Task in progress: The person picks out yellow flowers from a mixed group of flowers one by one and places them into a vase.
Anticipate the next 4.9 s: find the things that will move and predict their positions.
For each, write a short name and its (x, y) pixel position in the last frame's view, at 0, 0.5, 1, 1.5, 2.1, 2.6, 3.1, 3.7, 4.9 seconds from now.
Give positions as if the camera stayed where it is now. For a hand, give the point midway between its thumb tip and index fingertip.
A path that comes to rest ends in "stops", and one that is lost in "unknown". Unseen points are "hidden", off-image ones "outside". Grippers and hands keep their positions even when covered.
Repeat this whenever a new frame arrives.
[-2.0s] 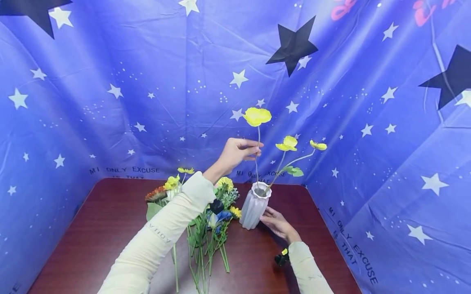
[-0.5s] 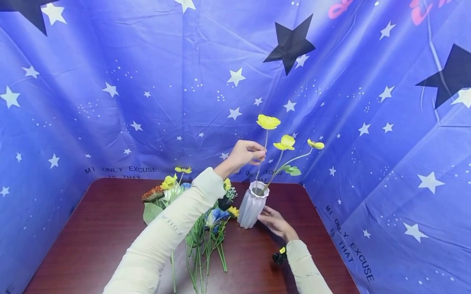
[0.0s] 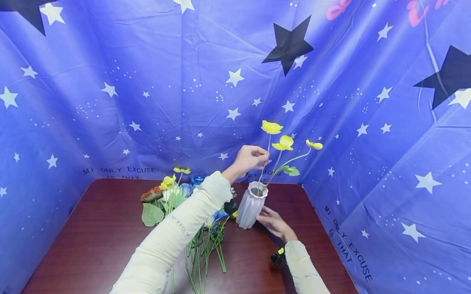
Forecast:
single yellow poppy: (272, 128) (272, 131) (273, 135) (274, 141) (270, 145) (269, 145) (269, 147) (269, 149) (270, 151)
left hand: (275, 157) (275, 160) (276, 164) (277, 170) (271, 174) (270, 173) (271, 174) (271, 176) (271, 178)

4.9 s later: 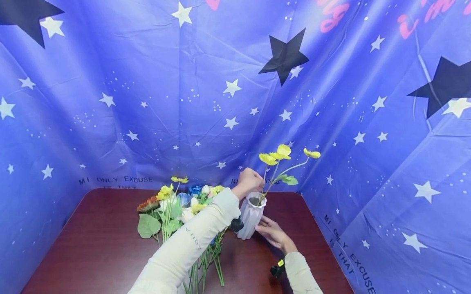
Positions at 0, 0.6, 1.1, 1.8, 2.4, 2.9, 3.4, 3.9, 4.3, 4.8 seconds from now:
single yellow poppy: (268, 159) (268, 161) (268, 163) (266, 161) (268, 167) (265, 167) (261, 179) stops
left hand: (269, 186) (269, 187) (267, 188) (266, 187) (266, 193) (263, 193) (263, 192) (258, 190) (252, 185) (234, 184)

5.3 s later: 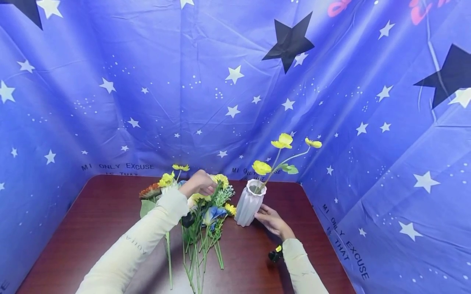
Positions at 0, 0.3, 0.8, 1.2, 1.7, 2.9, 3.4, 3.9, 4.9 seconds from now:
left hand: (221, 186) (213, 191) (205, 203) (199, 217) (198, 230) (201, 237) (201, 231) (202, 233) (203, 228)

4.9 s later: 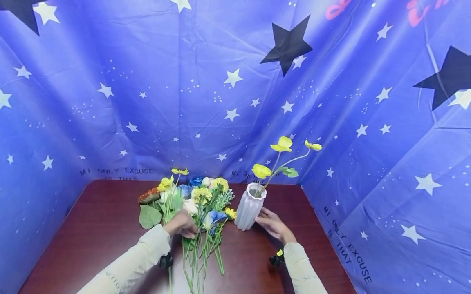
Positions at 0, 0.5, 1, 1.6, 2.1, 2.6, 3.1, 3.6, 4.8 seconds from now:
yellow carnation: (202, 194) (202, 193) (206, 188) (208, 175) (210, 165) (212, 154) (216, 141) (220, 128) (233, 113)
left hand: (203, 233) (203, 232) (202, 228) (203, 213) (205, 203) (209, 192) (215, 181) (222, 170) (237, 161)

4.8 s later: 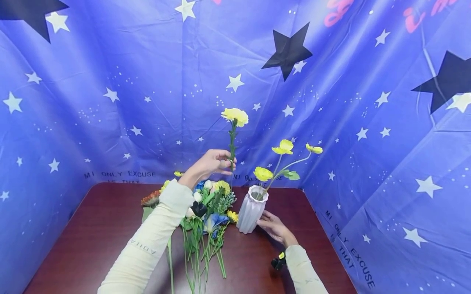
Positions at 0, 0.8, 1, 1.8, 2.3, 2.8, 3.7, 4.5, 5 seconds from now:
yellow carnation: (235, 117) (245, 115) (247, 116) (258, 128) (259, 134) (256, 135) (253, 139) (256, 142) (266, 144)
left hand: (239, 164) (249, 161) (253, 162) (263, 168) (263, 173) (260, 173) (257, 178) (260, 182) (263, 185)

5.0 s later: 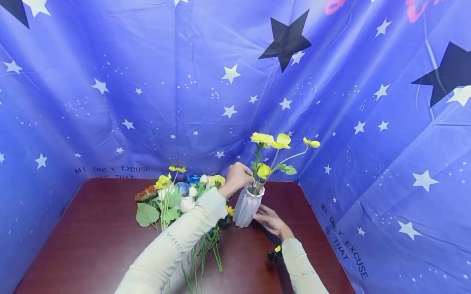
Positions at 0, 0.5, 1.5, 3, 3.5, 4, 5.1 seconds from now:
yellow carnation: (263, 139) (274, 148) (281, 154) (279, 156) (277, 158) stops
left hand: (260, 180) (264, 186) (269, 187) (269, 186) (268, 189) stops

